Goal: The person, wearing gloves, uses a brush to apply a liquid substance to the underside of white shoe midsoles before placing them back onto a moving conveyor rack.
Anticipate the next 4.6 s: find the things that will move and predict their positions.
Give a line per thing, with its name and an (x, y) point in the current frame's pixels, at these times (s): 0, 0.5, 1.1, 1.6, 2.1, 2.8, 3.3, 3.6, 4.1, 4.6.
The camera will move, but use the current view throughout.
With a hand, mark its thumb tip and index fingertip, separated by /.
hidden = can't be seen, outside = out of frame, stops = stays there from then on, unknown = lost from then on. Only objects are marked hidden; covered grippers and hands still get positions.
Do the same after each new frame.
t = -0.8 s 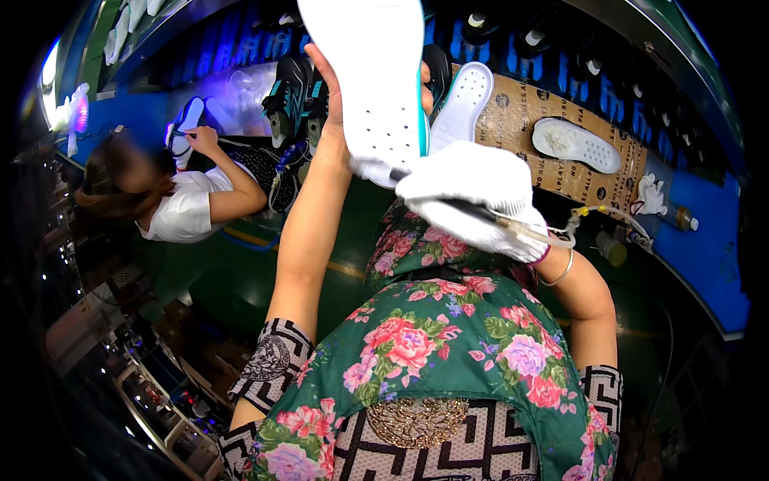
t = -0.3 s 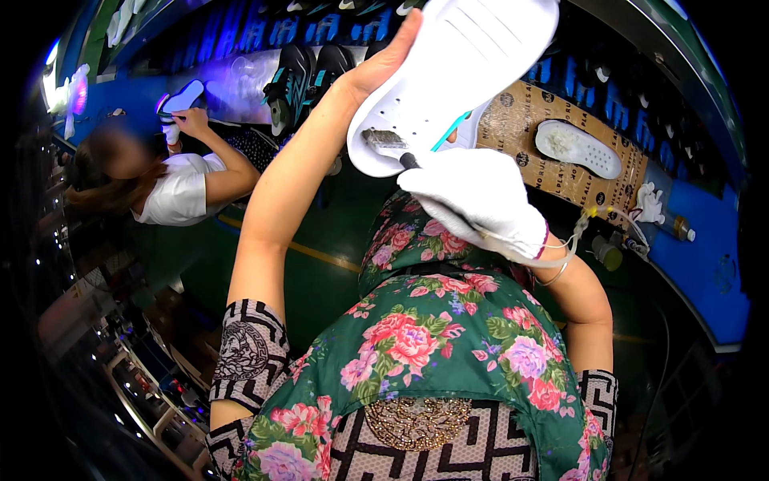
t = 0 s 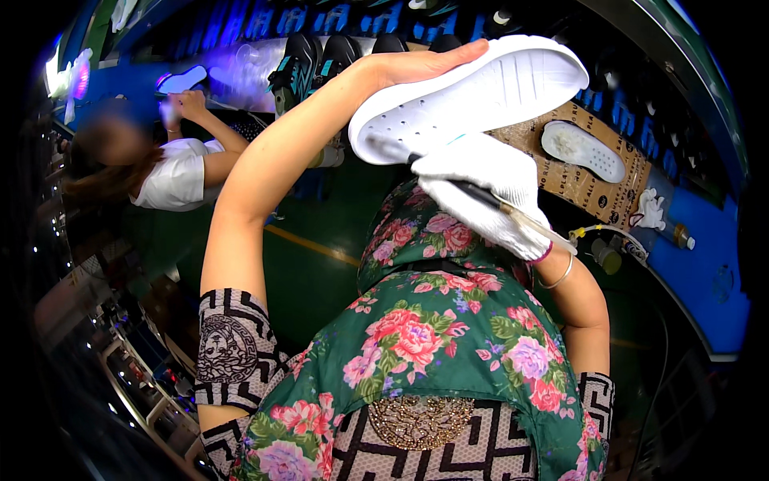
white midsole with teal trim: (469, 96) (453, 102) (446, 92) (455, 109) (469, 100) (452, 74) (438, 45) (449, 52) (471, 46) (523, 57)
black-handled glue brush with feed tube: (463, 189) (478, 176) (540, 116) (524, 159) (545, 121) (528, 130) (495, 167) (489, 183) (493, 183) (468, 202)
left hand: (488, 47)/(482, 80) (492, 64)/(466, 74) (446, 83)/(476, 81) (372, 112)/(452, 95) (417, 115)/(483, 95) (403, 80)/(473, 65) (380, 55)/(491, 48) (379, 44)/(485, 32) (383, 17)/(516, 53) (392, 0)/(538, 55)
right hand: (431, 187)/(421, 173) (443, 174)/(432, 155) (515, 108)/(515, 94) (498, 145)/(503, 127) (516, 111)/(524, 76) (494, 118)/(502, 93) (456, 154)/(453, 130) (460, 172)/(455, 149) (463, 173)/(462, 153) (448, 192)/(441, 177)

